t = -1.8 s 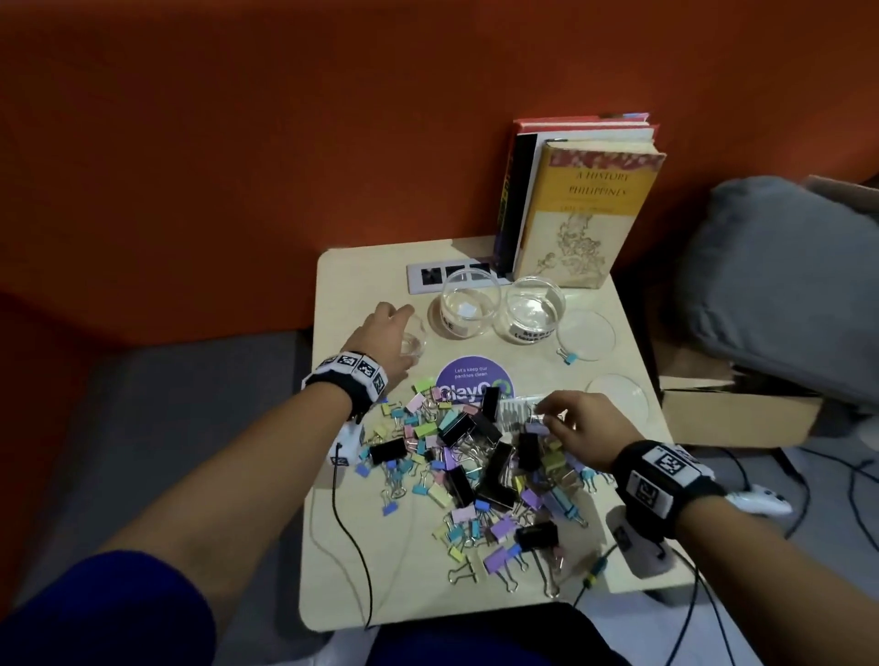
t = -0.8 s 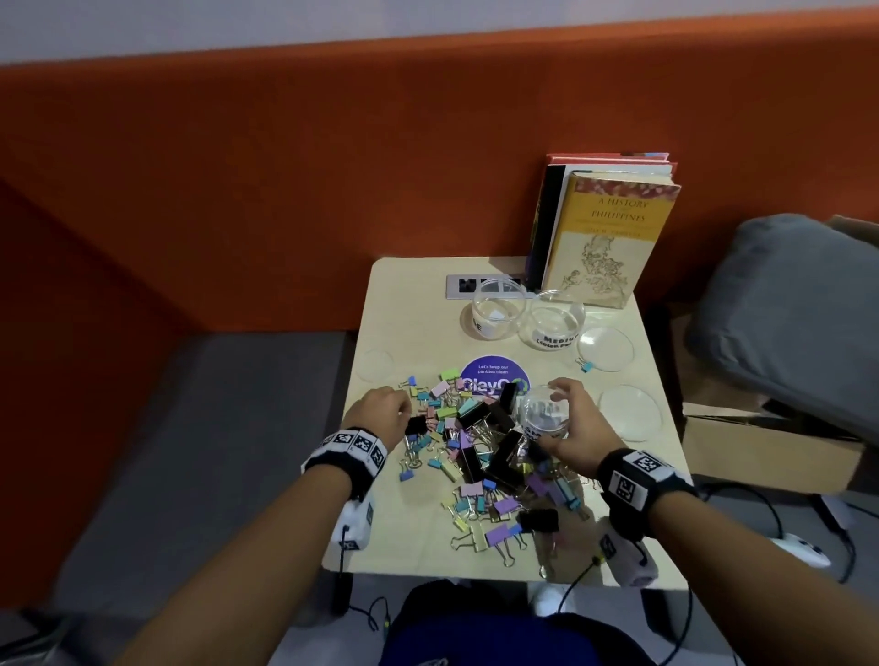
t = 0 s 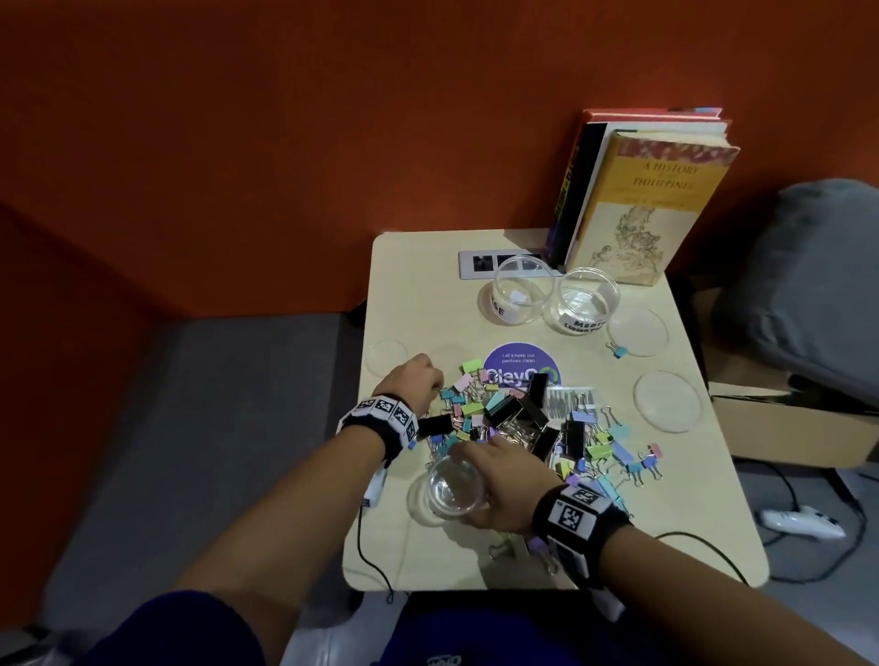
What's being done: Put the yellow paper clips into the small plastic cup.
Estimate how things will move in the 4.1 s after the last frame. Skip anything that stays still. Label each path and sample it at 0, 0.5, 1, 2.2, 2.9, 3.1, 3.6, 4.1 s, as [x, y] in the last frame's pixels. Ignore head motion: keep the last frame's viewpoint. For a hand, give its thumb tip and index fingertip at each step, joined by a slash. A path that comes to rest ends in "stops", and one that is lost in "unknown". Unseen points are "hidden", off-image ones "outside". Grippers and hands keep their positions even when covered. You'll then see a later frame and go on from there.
small clear plastic cup: [455, 486] [427, 489] [403, 485] [380, 460] [386, 452] stops
left hand: [433, 386]/[436, 386] [412, 438]/[415, 433] [420, 536]/[405, 446] [394, 488]/[371, 429] [398, 484]/[381, 426] [392, 479]/[376, 429] stops
right hand: [460, 516]/[450, 450] [434, 514]/[430, 456] [408, 513]/[407, 451] [440, 400]/[429, 399] [400, 429]/[394, 424] [424, 400]/[414, 403] [402, 413]/[391, 405] [405, 405]/[401, 402]

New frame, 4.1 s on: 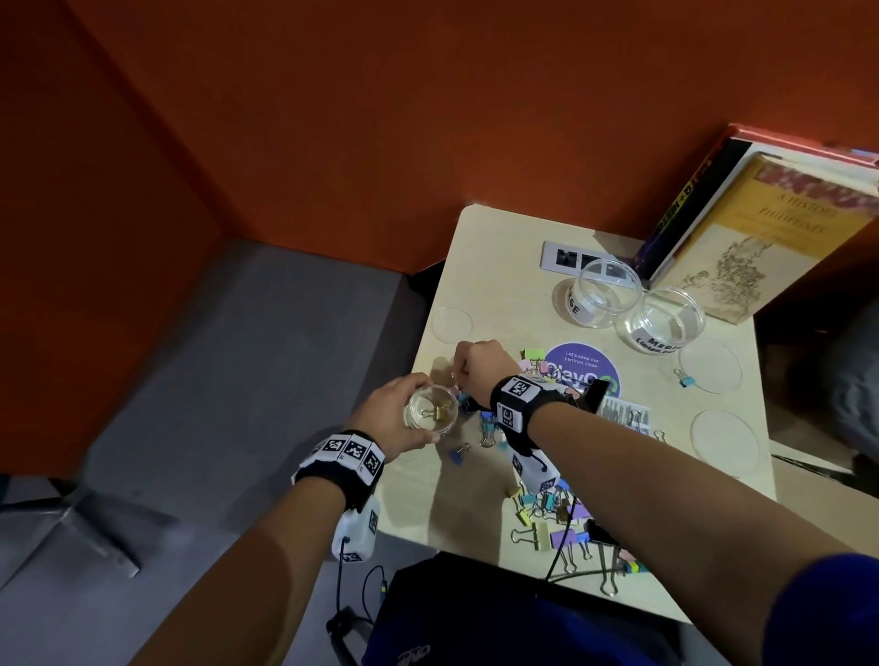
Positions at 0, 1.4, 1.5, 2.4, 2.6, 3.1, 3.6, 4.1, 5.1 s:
right hand: [464, 373]/[460, 369] [519, 411]/[510, 412] [516, 418]/[504, 411] [485, 404]/[482, 401] [462, 408]/[456, 406] [528, 391]/[523, 396] [514, 408]/[508, 393] [510, 417]/[512, 407] [502, 428]/[496, 416]

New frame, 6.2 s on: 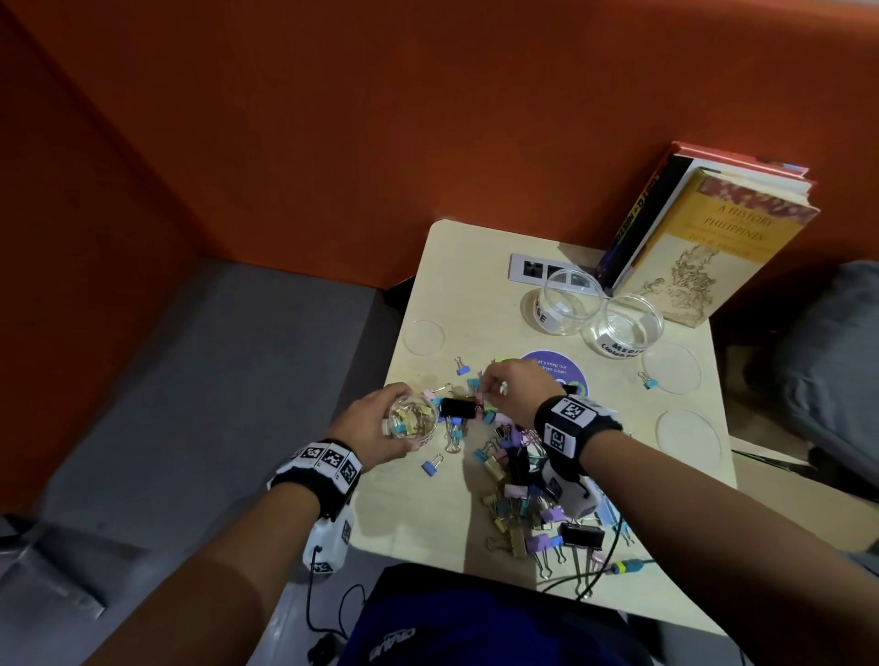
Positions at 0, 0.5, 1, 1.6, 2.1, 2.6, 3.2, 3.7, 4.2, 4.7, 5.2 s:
right hand: [493, 393]/[485, 396] [488, 420]/[483, 412] [486, 426]/[487, 414] [486, 415]/[493, 412] [433, 404]/[435, 402] [467, 420]/[465, 421] [480, 422]/[467, 424] [444, 406]/[443, 401] [484, 411]/[474, 420] [469, 425]/[462, 423] [470, 432]/[461, 427]

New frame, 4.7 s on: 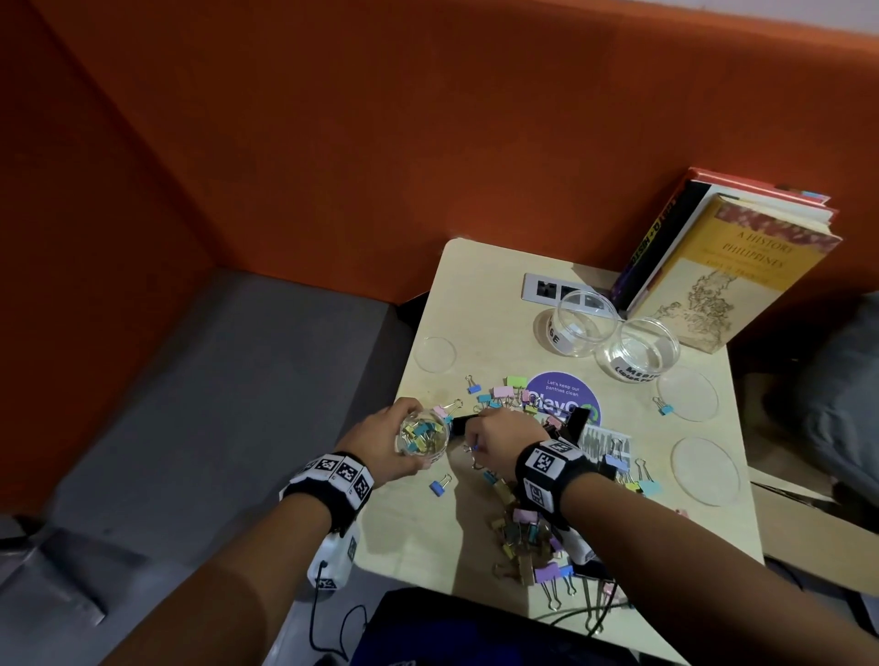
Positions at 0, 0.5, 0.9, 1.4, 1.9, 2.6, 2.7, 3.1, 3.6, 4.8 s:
small clear plastic cup: [422, 435] [421, 436] [420, 434] [421, 436] [417, 436] [417, 437] [417, 436] [416, 437] [426, 438] [446, 438]
small blue binder clip: [437, 488] [437, 488] [437, 488] [437, 488] [439, 487] [454, 430] [450, 421] [431, 425] hidden hidden
left hand: [427, 468]/[420, 414] [428, 468]/[421, 414] [428, 466]/[420, 413] [429, 467]/[420, 414] [426, 467]/[415, 414] [424, 469]/[415, 418] [424, 467]/[415, 418] [426, 465]/[415, 418] [433, 470]/[423, 422] [454, 456]/[454, 406]
right hand: [478, 446]/[472, 443] [480, 453]/[470, 448] [459, 411]/[457, 406] [483, 427]/[470, 429] [449, 493]/[435, 493] [458, 435]/[454, 431] [456, 425]/[451, 421] [441, 430]/[438, 424] [460, 410]/[462, 415] [512, 410]/[501, 401]

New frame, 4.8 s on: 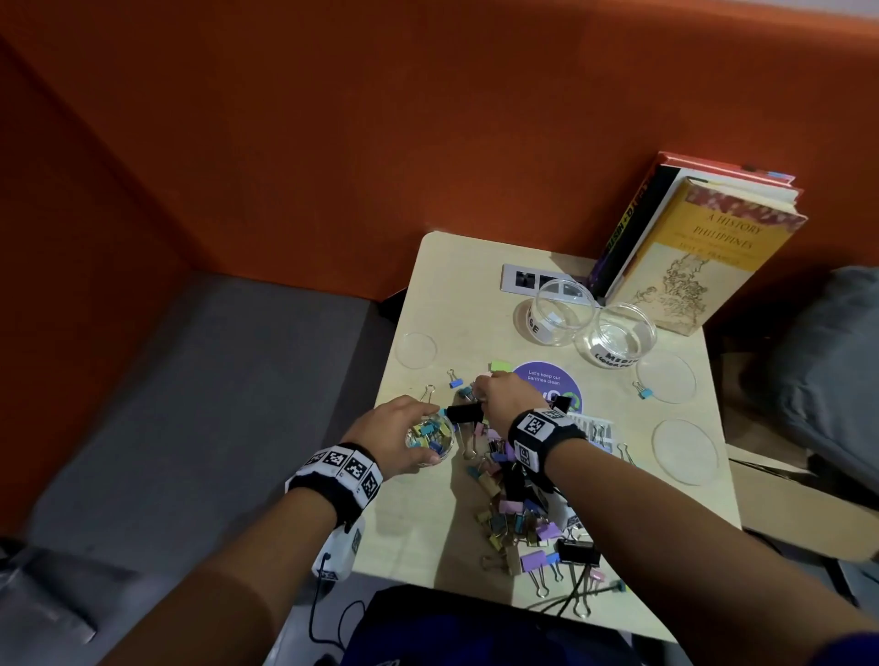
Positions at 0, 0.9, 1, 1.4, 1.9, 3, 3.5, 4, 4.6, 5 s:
small clear plastic cup: [429, 434] [428, 435] [429, 435] [427, 435] [426, 433] [427, 438] [426, 438] [427, 437] [428, 436] [451, 448]
left hand: [438, 451]/[436, 402] [438, 453]/[434, 402] [437, 452]/[433, 400] [437, 453]/[428, 403] [439, 452]/[428, 404] [438, 456]/[429, 409] [438, 455]/[427, 413] [438, 456]/[427, 412] [437, 459]/[424, 419] [431, 427]/[426, 404]
right hand: [495, 402]/[483, 394] [471, 396]/[468, 387] [473, 392]/[472, 385] [460, 392]/[468, 387] [431, 426]/[439, 422] [500, 383]/[491, 371] [484, 393]/[479, 382] [479, 389]/[474, 383] [445, 456]/[432, 415] [458, 475]/[449, 424]

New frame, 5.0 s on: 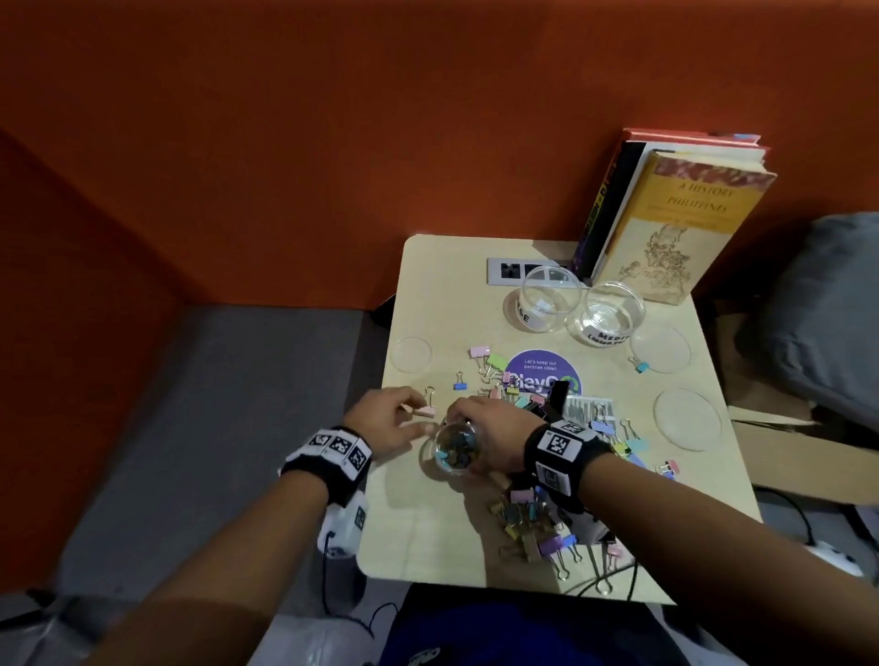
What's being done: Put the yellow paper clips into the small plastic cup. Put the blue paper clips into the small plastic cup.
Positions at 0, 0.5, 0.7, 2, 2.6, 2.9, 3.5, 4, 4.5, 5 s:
small clear plastic cup: [456, 446] [468, 444] [470, 444] [643, 447] [731, 499] [727, 502] [731, 504] stops
small light blue binder clip: hidden hidden hidden hidden [666, 475] [666, 475] [707, 468] hidden hidden hidden
left hand: [433, 428]/[426, 407] [448, 386]/[464, 385] [449, 383]/[456, 385] [530, 417]/[534, 420] [661, 467]/[650, 460] [663, 482]/[648, 465] [712, 471]/[707, 465] [684, 447]/[684, 447] [683, 477]/[659, 459] [674, 465]/[666, 464]
right hand: [465, 472]/[451, 423] [480, 474]/[467, 421] [483, 475]/[469, 421] [650, 471]/[656, 423] [734, 536]/[742, 480] [737, 535]/[739, 483] [738, 536]/[742, 486] [739, 536]/[745, 488] [741, 537]/[752, 489] [742, 537]/[752, 489]

